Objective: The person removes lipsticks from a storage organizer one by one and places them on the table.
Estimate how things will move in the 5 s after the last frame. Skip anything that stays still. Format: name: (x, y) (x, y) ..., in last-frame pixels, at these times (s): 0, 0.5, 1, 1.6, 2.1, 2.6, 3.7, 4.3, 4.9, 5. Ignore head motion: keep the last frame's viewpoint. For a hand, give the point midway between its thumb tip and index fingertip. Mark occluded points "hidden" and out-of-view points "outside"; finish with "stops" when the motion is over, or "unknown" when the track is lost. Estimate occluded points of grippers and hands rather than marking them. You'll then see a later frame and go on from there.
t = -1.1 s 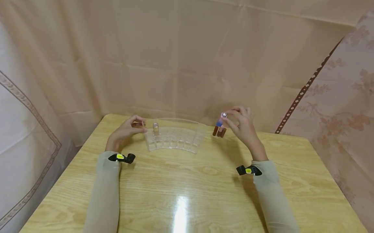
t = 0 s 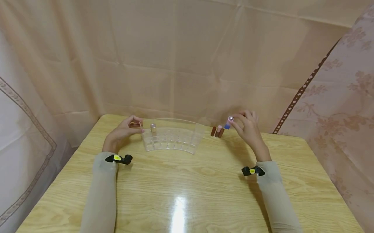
pink and blue gradient lipstick: (229, 123) (230, 123) (229, 127) (228, 129) (227, 130) stops
right hand: (231, 121) (232, 121) (231, 124) (230, 127) (228, 128) stops

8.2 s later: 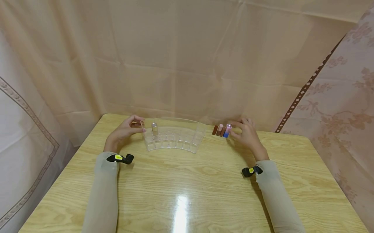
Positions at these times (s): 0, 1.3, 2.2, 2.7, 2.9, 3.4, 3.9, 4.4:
right hand: (229, 128) (229, 128) (228, 124) (229, 122) (228, 121) (223, 118) (211, 114) (195, 114)

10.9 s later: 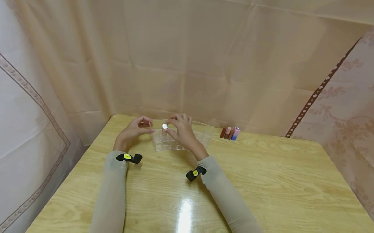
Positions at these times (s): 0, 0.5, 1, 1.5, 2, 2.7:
gold lipstick with silver cap: (165, 129) (166, 128) (165, 129) (166, 130) (168, 127) (183, 127)
right hand: (165, 127) (165, 126) (165, 127) (166, 128) (168, 126) (181, 126)

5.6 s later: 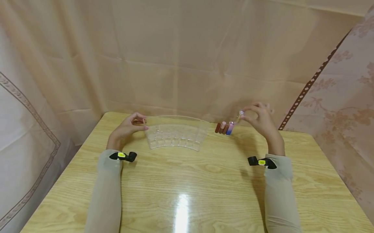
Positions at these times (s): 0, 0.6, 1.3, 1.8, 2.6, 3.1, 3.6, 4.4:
gold lipstick with silver cap: hidden (241, 118) (242, 119) (241, 121) (237, 124) (238, 124) (238, 126) (239, 128)

